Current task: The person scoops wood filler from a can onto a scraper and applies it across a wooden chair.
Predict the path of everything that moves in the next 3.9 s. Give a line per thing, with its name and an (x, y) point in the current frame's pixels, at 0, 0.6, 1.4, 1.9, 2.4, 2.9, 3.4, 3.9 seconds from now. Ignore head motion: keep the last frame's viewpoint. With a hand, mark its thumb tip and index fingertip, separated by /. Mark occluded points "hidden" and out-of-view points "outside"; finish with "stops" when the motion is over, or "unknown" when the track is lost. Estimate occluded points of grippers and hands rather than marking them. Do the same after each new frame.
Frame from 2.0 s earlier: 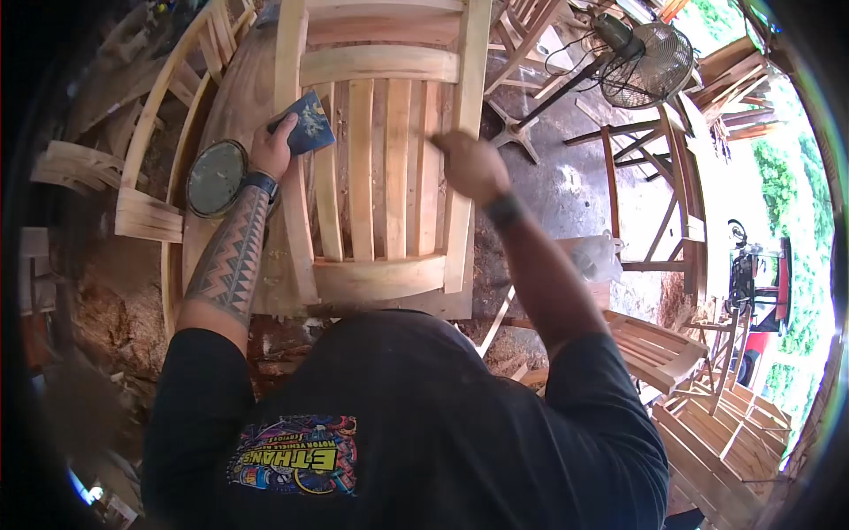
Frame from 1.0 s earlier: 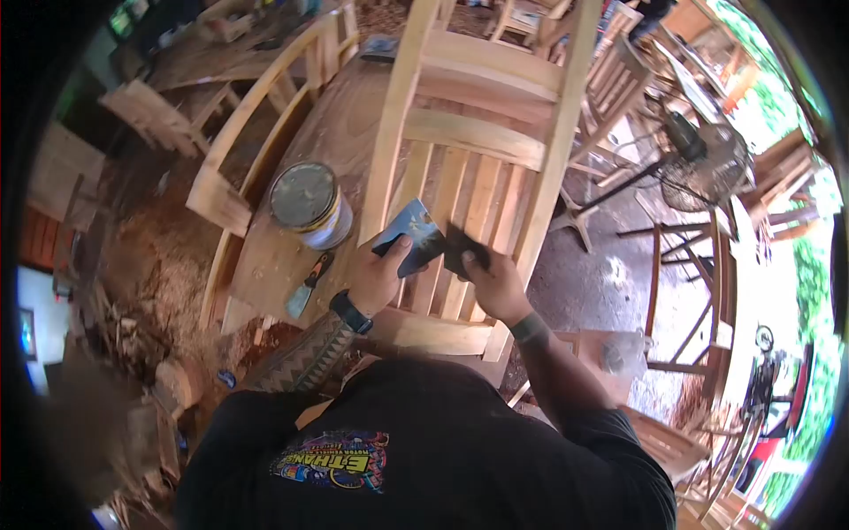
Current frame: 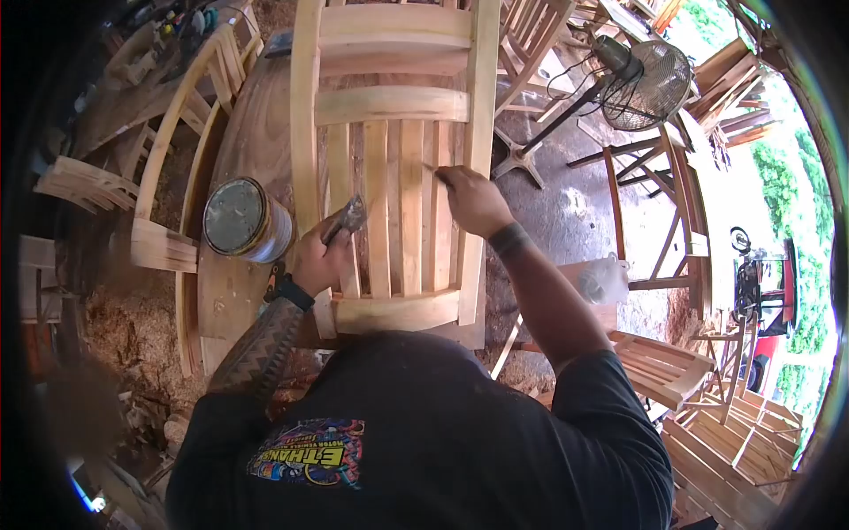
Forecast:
filler-smeared blue steel scraper: (345, 219) (332, 190) (336, 169) (338, 220) (360, 245) (224, 262) (209, 208) (199, 200)
plain dark steel scraper: (439, 174) (426, 276) (437, 273) (435, 266) (389, 227) (300, 269) (287, 220) (278, 210)
left hand: (345, 232)/(348, 215) (332, 200)/(337, 187) (335, 178)/(341, 169) (338, 232)/(345, 223) (348, 240)/(366, 229) (206, 267)/(221, 258) (192, 201)/(206, 198) (187, 197)/(203, 194)
right hand: (456, 190)/(444, 172) (444, 292)/(431, 265) (459, 284)/(446, 264) (455, 277)/(440, 254) (397, 243)/(384, 214) (301, 264)/(302, 249) (287, 217)/(289, 209) (278, 207)/(281, 197)

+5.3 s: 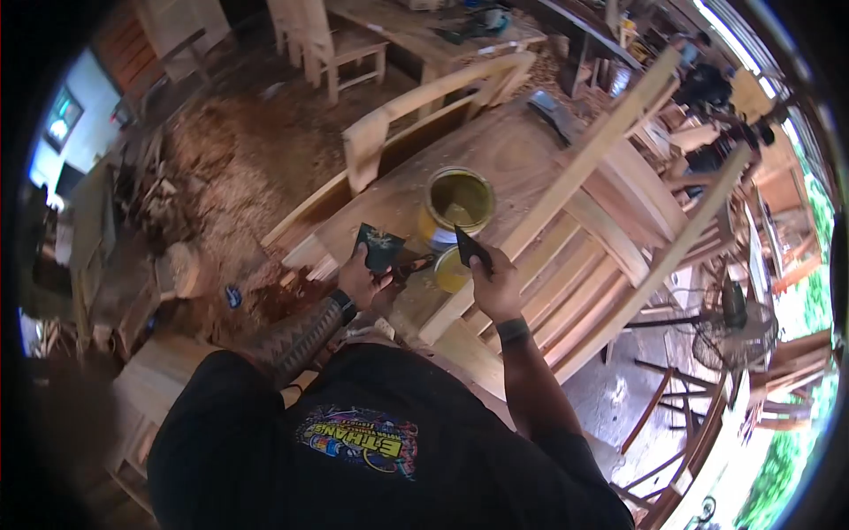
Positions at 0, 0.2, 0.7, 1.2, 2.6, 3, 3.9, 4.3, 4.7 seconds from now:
filler-smeared blue steel scraper: (378, 248) (356, 249) (369, 240) (418, 204) (434, 218) (446, 155) (443, 152) (440, 143) (442, 219)
plain dark steel scraper: (471, 249) (386, 265) (344, 124) hidden (480, 165) (462, 146) (490, 164) (465, 188) (490, 250)
left hand: (361, 244)/(378, 252) (344, 251)/(361, 254) (359, 239)/(367, 242) (404, 236)/(405, 231) (423, 209)/(436, 213) (444, 145)/(465, 153) (436, 143)/(458, 150) (432, 129)/(446, 140) (436, 208)/(454, 214)
right hand: (473, 259)/(473, 242) (406, 271)/(394, 249) (350, 130)/(345, 119) (463, 202)/(464, 205) (483, 171)/(483, 164) (473, 170)/(480, 142) (479, 178)/(483, 165) (458, 211)/(465, 183) (498, 251)/(502, 243)

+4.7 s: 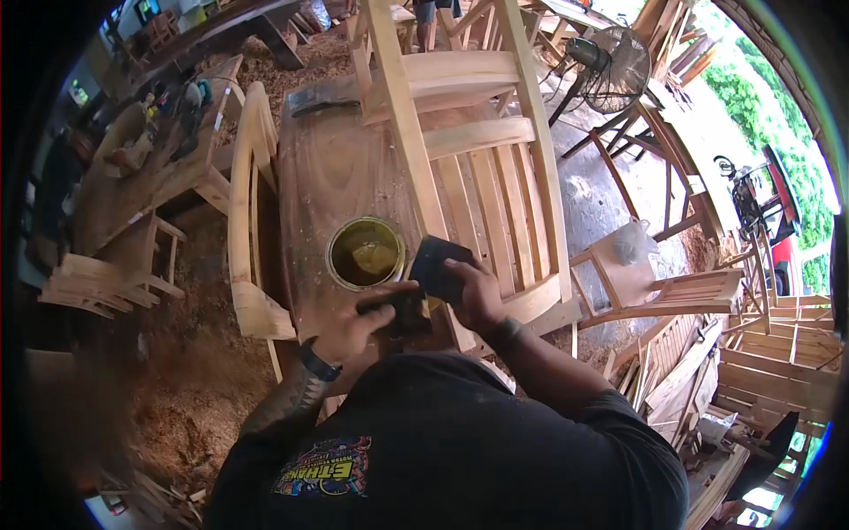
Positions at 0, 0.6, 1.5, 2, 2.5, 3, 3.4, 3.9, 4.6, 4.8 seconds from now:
filler-smeared blue steel scraper: (393, 302) (403, 336) (337, 339) (330, 342) (307, 342) (319, 351) (337, 347) (433, 302) (449, 231) (452, 207)
plain dark steel scraper: (440, 268) (388, 288) (326, 295) (318, 297) (286, 293) (304, 302) (328, 285) (457, 242) (480, 218) (468, 238)
round metal can lid: (414, 292) (414, 292) (414, 292) (417, 299) (388, 304) (372, 247) (360, 250) stops
left hand: (381, 303)/(392, 286) (389, 341)/(399, 316) (321, 343)/(332, 318) (319, 346)/(329, 323) (293, 348)/(302, 313) (304, 358)/(317, 333) (325, 354)/(338, 337) (424, 302)/(439, 288) (449, 232)/(448, 226) (449, 207)/(448, 202)
right hand: (448, 262)/(439, 251) (419, 269)/(401, 276) (408, 322)/(414, 318) (405, 334)/(416, 327) (413, 271)/(408, 282) (392, 247)/(408, 245) (376, 241)/(379, 243) (477, 224)/(455, 225) (506, 241)/(487, 216) (496, 248)/(479, 232)

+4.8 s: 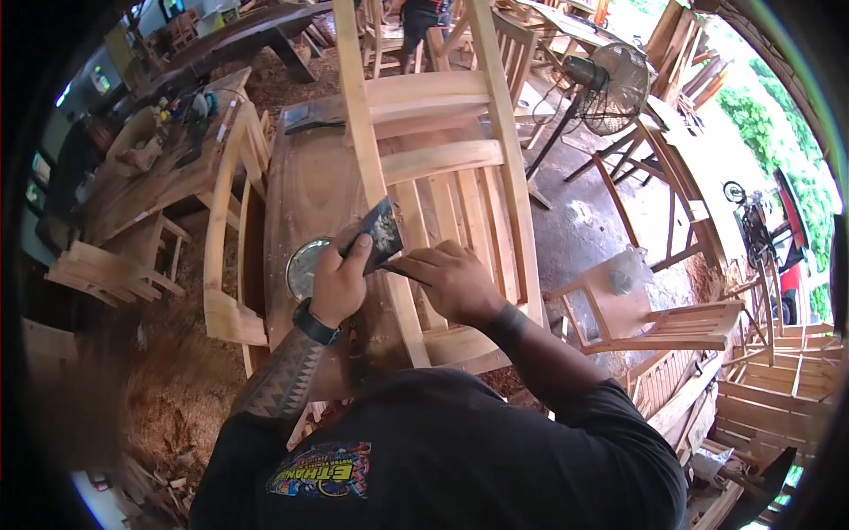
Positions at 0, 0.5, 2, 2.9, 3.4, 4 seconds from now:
filler-smeared blue steel scraper: (374, 236) (361, 191) (365, 201) stops
plain dark steel scraper: (393, 266) (516, 164) (458, 150) (516, 157) (472, 151) (492, 158)
left hand: (366, 237)/(374, 230) (344, 183)/(354, 175) (351, 199)/(360, 184) (341, 191)/(359, 181) (348, 197)/(361, 186) (344, 197)/(359, 190)
right hand: (422, 278)/(404, 261) (515, 156)/(518, 151) (454, 156)/(456, 150) (515, 153)/(511, 142) (467, 156)/(466, 147) (489, 161)/(490, 154)

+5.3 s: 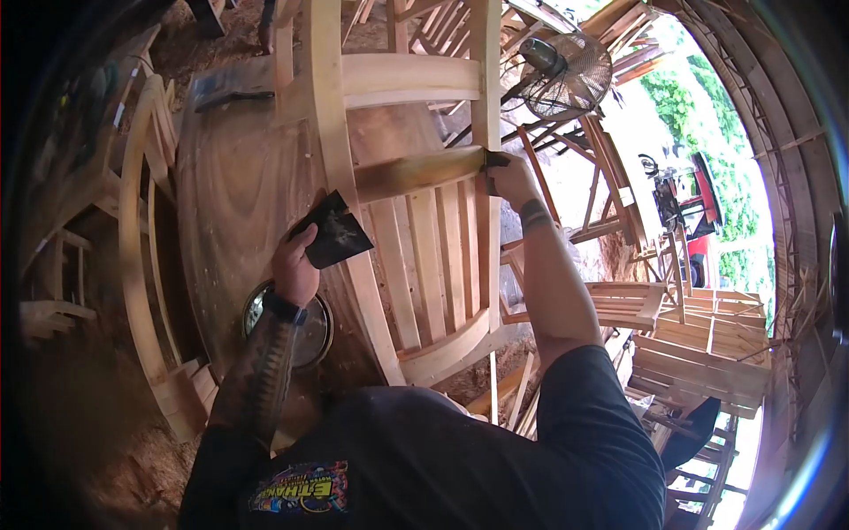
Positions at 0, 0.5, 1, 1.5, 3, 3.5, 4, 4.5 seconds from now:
plain dark steel scraper: (495, 170) (411, 179) (423, 150) (420, 151) (423, 170) (407, 201) (441, 186) (448, 168)
right hand: (489, 171)/(482, 160) (422, 185)/(411, 174) (431, 148)/(426, 147) (432, 150)/(424, 149) (438, 186)/(420, 162) (426, 219)/(409, 188) (444, 206)/(433, 182) (449, 182)/(438, 163)

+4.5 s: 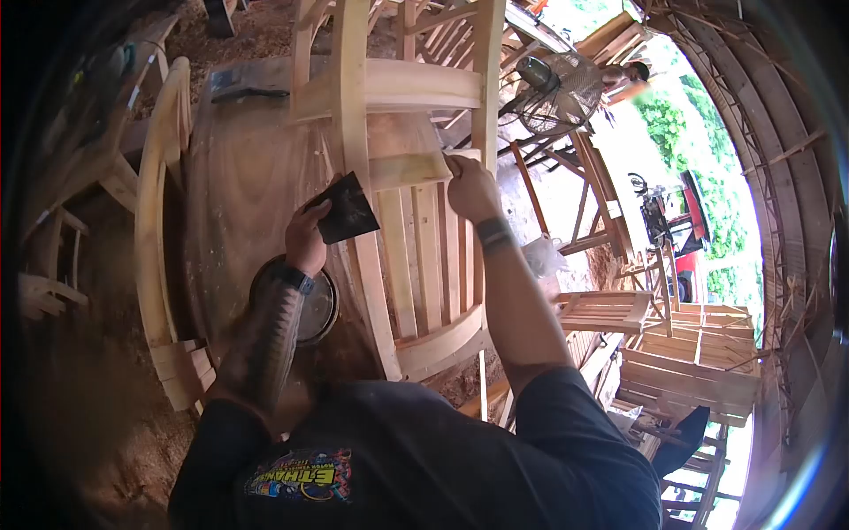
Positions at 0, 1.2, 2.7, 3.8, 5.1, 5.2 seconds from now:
filler-smeared blue steel scraper: (341, 208) (394, 284) (300, 279) (300, 284) (296, 284) (294, 281)
plain dark steel scraper: (451, 164) (458, 262) (405, 178) (384, 168) stops
left hand: (321, 203)/(333, 193) (379, 278)/(392, 267) (293, 276)/(290, 272) (296, 286)/(287, 276) (287, 286)/(285, 275) (284, 285)/(284, 275)
right hand: (452, 176)/(442, 160) (473, 268)/(456, 239) (424, 167)/(406, 180) (407, 176)/(386, 185) (401, 180)/(377, 189) (401, 182)/(377, 190)

